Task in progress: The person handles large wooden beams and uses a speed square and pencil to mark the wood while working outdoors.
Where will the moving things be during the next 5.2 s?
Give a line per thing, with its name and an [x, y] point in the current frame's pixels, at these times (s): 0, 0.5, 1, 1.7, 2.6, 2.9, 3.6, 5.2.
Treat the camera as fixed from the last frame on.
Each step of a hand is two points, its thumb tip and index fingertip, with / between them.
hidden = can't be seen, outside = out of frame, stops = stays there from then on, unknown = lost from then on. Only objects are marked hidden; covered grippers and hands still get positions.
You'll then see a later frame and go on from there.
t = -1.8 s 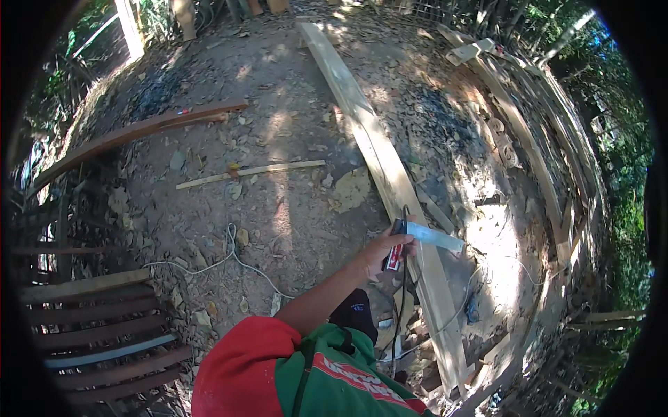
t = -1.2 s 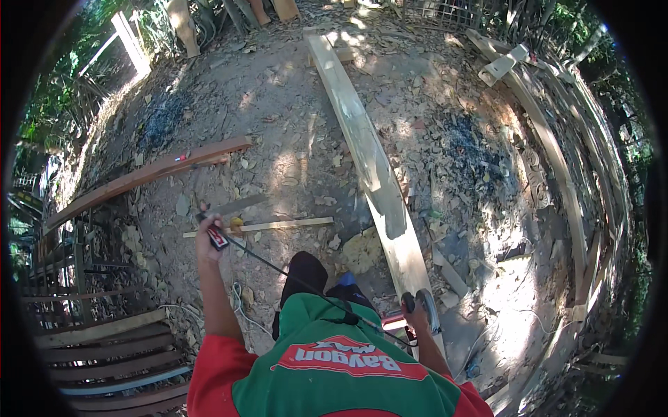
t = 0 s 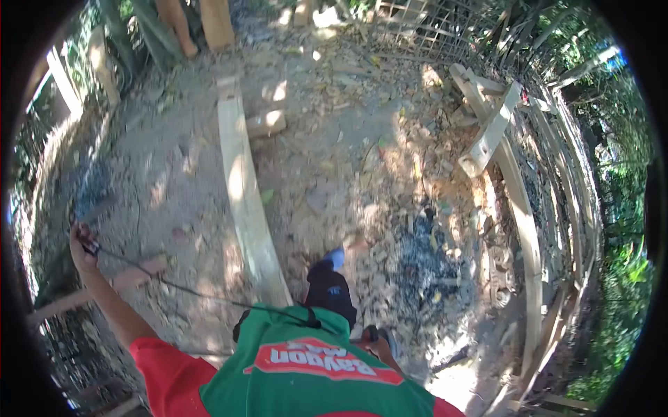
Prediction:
steel try square with red and black handle: [83, 229] [141, 49] outside [381, 7] [422, 47] [436, 62] [433, 64] [487, 117]
orange corded circular saw: [378, 341] [415, 258] [400, 206] [446, 130] [474, 83] stops
left hand: [76, 223]/[76, 218] [131, 38]/[130, 44] outside [383, 2]/[381, 2] [424, 51]/[423, 51] [437, 60]/[434, 61] [435, 64]/[430, 64] [485, 104]/[482, 111]
right hand: [366, 341]/[371, 343] [406, 252]/[413, 257] [390, 205]/[389, 216] [442, 135]/[442, 139] [482, 93]/[477, 90] [476, 91]/[471, 87] [466, 95]/[466, 98] unknown

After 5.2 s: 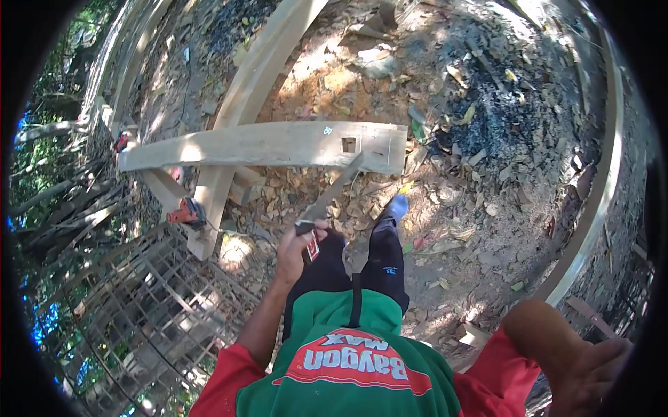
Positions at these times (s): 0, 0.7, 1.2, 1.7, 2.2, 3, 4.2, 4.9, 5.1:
steel try square with red and black handle: [322, 201] [338, 174] [350, 192] [349, 186] [342, 170] [345, 171] [379, 168] [394, 155] [395, 155]
black pencil: hidden [419, 186] [422, 186] [415, 194] [406, 180] [410, 182] [385, 202] [403, 186] [403, 185]
left hand: [308, 235]/[319, 222] [311, 174]/[316, 180] [329, 173]/[321, 149] [308, 168]/[312, 169] [317, 154]/[316, 156] [322, 154]/[320, 156] [359, 197]/[369, 202] [380, 194]/[397, 171] [380, 194]/[396, 171]

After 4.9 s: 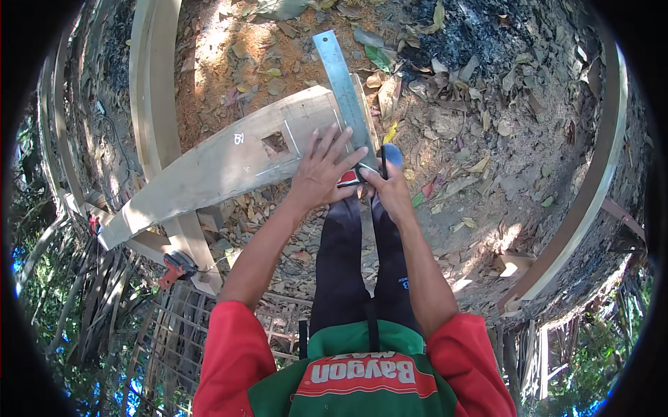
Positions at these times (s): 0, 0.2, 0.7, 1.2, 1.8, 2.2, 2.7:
black pencil: [384, 164] [383, 163] [384, 164] [432, 172] [379, 114] [401, 183] [391, 176]
left hand: [355, 188]/[366, 149] [355, 188]/[366, 150] [354, 189]/[365, 152] [355, 189]/[366, 150] [352, 191]/[367, 148] [353, 191]/[367, 148] [351, 185]/[358, 139]
right hand: [362, 171]/[363, 166] [364, 171]/[365, 165] [363, 172]/[365, 169] [423, 153]/[414, 158] [370, 106]/[369, 91] [388, 173]/[388, 162] [374, 168]/[368, 169]

